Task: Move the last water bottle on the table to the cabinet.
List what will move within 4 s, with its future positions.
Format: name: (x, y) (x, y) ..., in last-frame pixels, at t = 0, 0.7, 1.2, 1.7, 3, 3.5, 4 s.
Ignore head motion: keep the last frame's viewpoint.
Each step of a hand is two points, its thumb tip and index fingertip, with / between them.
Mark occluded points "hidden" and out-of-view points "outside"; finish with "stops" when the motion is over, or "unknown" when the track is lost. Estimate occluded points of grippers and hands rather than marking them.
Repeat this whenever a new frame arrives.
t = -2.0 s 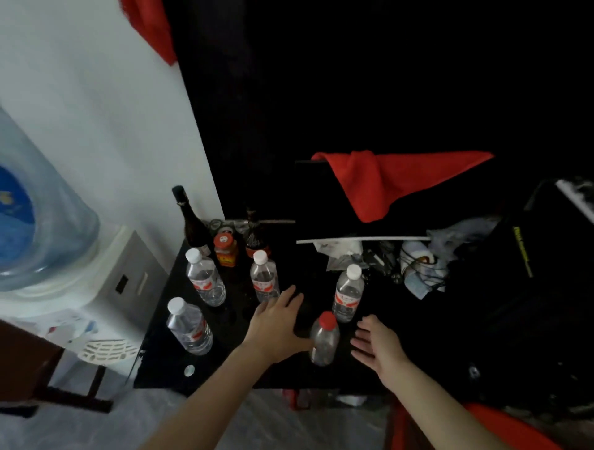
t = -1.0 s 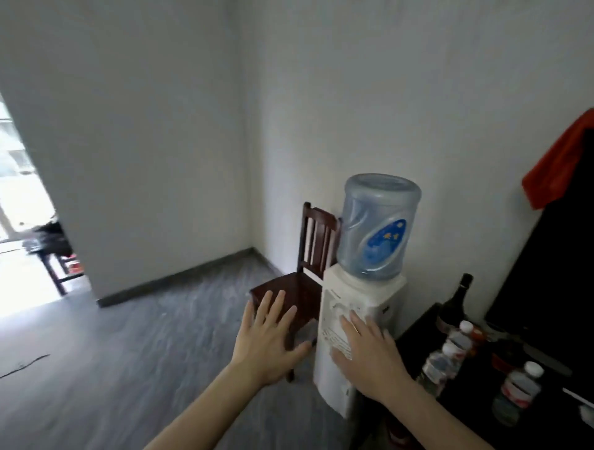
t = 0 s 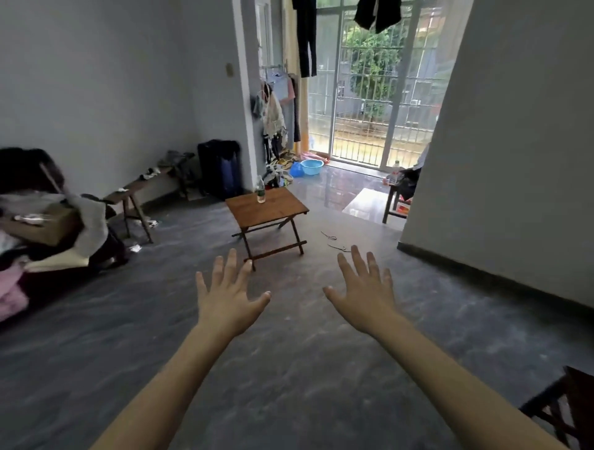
left hand: (269, 287)/(248, 255) (162, 234)/(146, 210) (151, 206)/(137, 192) (137, 170)/(124, 158) (148, 132)/(145, 125) (166, 123)/(164, 118) (177, 114)/(178, 109)
right hand: (326, 283)/(341, 249) (223, 215)/(236, 192) (199, 181)/(207, 170) (176, 156)/(180, 144) (165, 128)/(168, 119) (184, 123)/(189, 117) (195, 117)/(200, 110)

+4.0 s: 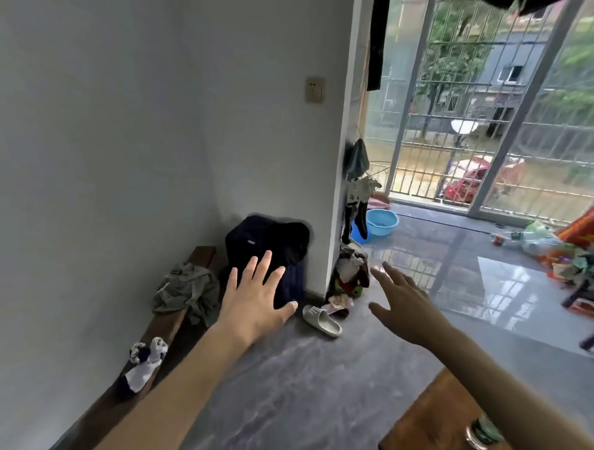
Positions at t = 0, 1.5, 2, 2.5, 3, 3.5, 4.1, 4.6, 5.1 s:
water bottle with green label and white cap: (485, 431) (485, 431) (485, 431) (485, 431) (505, 409) (592, 324) outside outside hidden
left hand: (294, 297)/(281, 261) (523, 347)/(563, 354) (480, 376)/(521, 387) (471, 424)/(511, 428) (492, 408)/(519, 412) (582, 324)/outside outside outside unknown
right hand: (368, 302)/(372, 264) (564, 391)/outside (498, 420)/outside (467, 436)/outside (490, 440)/(482, 432) (570, 384)/(542, 363) outside outside unknown

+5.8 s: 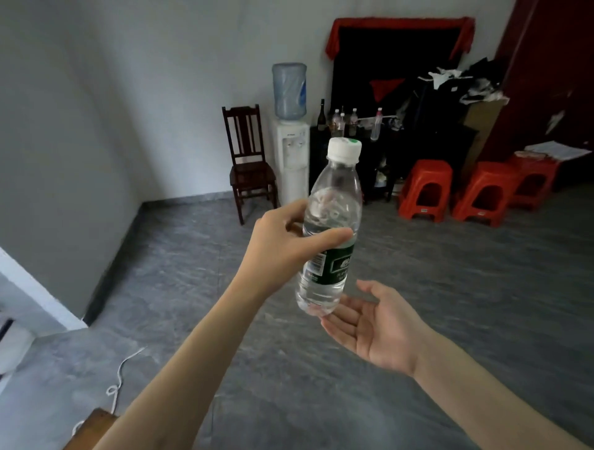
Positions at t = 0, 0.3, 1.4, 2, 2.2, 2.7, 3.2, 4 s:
water bottle with green label and white cap: (329, 232) (344, 180) (377, 105) (347, 84) (350, 83) (367, 76) (375, 75) (369, 73)
left hand: (345, 233)/(336, 216) (356, 177)/(350, 169) (385, 99)/(376, 101) (351, 78)/(347, 79) (353, 79)/(350, 78) (370, 71)/(366, 73) (378, 72)/(376, 71) (370, 71)/(369, 70)
right hand: (352, 283)/(321, 296) (365, 231)/(341, 243) (382, 141)/(367, 151) (355, 114)/(344, 122) (357, 112)/(347, 118) (374, 98)/(364, 105) (381, 94)/(372, 99) (374, 91)/(368, 95)

